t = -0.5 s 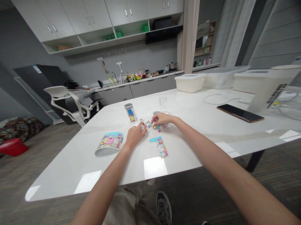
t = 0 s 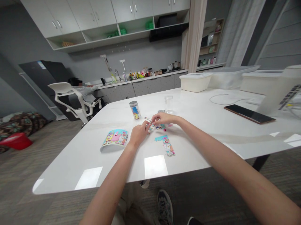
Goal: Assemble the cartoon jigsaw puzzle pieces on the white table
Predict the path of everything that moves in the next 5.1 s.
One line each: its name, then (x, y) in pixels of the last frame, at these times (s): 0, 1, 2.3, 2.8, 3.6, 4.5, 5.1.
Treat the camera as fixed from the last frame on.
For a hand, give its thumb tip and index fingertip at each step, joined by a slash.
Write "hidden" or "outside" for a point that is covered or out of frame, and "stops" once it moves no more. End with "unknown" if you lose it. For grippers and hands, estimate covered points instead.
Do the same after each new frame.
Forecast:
left hand: (150, 125)/(148, 125) (150, 126)/(148, 126) (152, 127)/(149, 125) (153, 128)/(150, 123) (151, 127)/(149, 125) (149, 128)/(148, 127) (149, 127)/(149, 131)
right hand: (153, 125)/(152, 125) (150, 122)/(149, 122) (149, 124)/(150, 123) (151, 126)/(149, 123) (153, 122)/(151, 123) (160, 129)/(158, 127) (158, 128)/(158, 128)

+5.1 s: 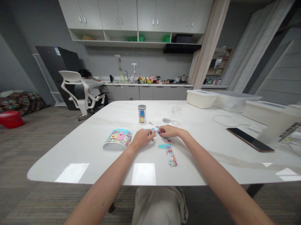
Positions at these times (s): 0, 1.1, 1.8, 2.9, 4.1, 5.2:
left hand: (154, 133)/(152, 137) (154, 135)/(153, 142) (148, 134)/(147, 133) (150, 137)/(150, 137) (147, 143)/(149, 142) (151, 139)/(153, 136)
right hand: (161, 135)/(161, 135) (160, 129)/(158, 126) (159, 134)/(159, 132) (158, 135)/(158, 136) (159, 135)/(158, 133) (159, 135)/(156, 133)

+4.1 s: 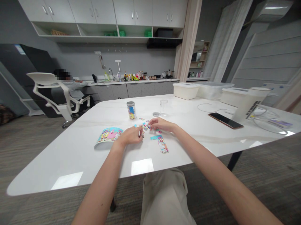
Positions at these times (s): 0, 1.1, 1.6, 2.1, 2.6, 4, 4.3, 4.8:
pink jigsaw puzzle piece: hidden hidden hidden hidden hidden (159, 122) (156, 123) (150, 127)
left hand: (139, 137)/(141, 136) (142, 133)/(144, 130) (143, 133)/(145, 130) (143, 133)/(145, 131) stops
right hand: (150, 128)/(149, 126) (150, 128)/(147, 127) (149, 128)/(148, 127) (147, 127)/(148, 128) (150, 122)/(150, 123) (158, 122)/(158, 120) (155, 126)/(153, 122) (150, 129)/(148, 126)

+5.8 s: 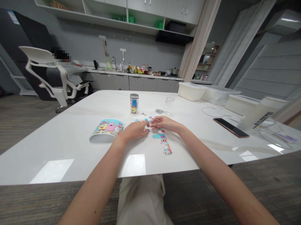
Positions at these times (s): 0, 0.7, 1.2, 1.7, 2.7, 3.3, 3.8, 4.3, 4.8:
pink jigsaw puzzle piece: (154, 125) (153, 128) (154, 131) (153, 132) hidden (153, 133) (154, 136) (154, 143) (154, 143)
left hand: (147, 130)/(149, 127) (151, 131)/(150, 127) (151, 131)/(151, 127) (150, 129)/(151, 128) (150, 128)/(150, 127) (148, 130)/(150, 132) (151, 131)/(154, 133) (151, 130)/(153, 132) (153, 133)/(153, 134)
right hand: (152, 126)/(152, 123) (154, 129)/(151, 123) (154, 128)/(152, 124) (153, 129)/(152, 125) (152, 128)/(151, 126) (152, 131)/(151, 129) (156, 135)/(153, 130) (156, 136)/(153, 131) (157, 137)/(151, 133)

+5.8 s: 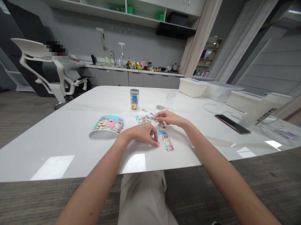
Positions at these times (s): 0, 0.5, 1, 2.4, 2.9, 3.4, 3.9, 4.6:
pink jigsaw puzzle piece: (158, 144) (159, 144) (160, 146) (159, 144) (156, 143) (146, 136) hidden hidden
left hand: (158, 146)/(156, 143) (158, 146)/(157, 143) (160, 149)/(157, 146) (155, 147)/(155, 144) (155, 146)/(155, 143) (145, 138)/(144, 136) (142, 130)/(144, 128) (144, 129)/(147, 128)
right hand: (154, 120)/(155, 122) (154, 121)/(155, 123) (154, 121)/(154, 124) (164, 118)/(163, 119) (167, 120)/(167, 119) (166, 119)/(164, 119) (167, 119)/(164, 117) (160, 122)/(158, 121)

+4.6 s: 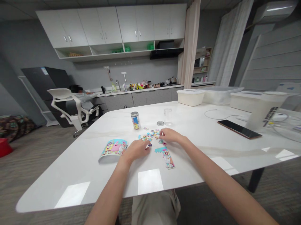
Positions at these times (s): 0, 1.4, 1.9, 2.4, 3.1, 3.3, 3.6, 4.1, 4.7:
left hand: (147, 148)/(151, 146) (139, 137)/(142, 137) (139, 138)/(141, 139) (140, 138)/(142, 139) (143, 138)/(144, 138) (148, 142)/(151, 143) (152, 148)/(153, 149) (154, 153)/(157, 152) (156, 153)/(158, 153)
right hand: (161, 138)/(161, 137) (174, 132)/(171, 131) (169, 132)/(167, 133) (161, 135)/(160, 135) (160, 137)/(160, 137) (158, 138)/(158, 138) (161, 144)/(159, 146) (163, 148)/(162, 151) (163, 150)/(161, 152)

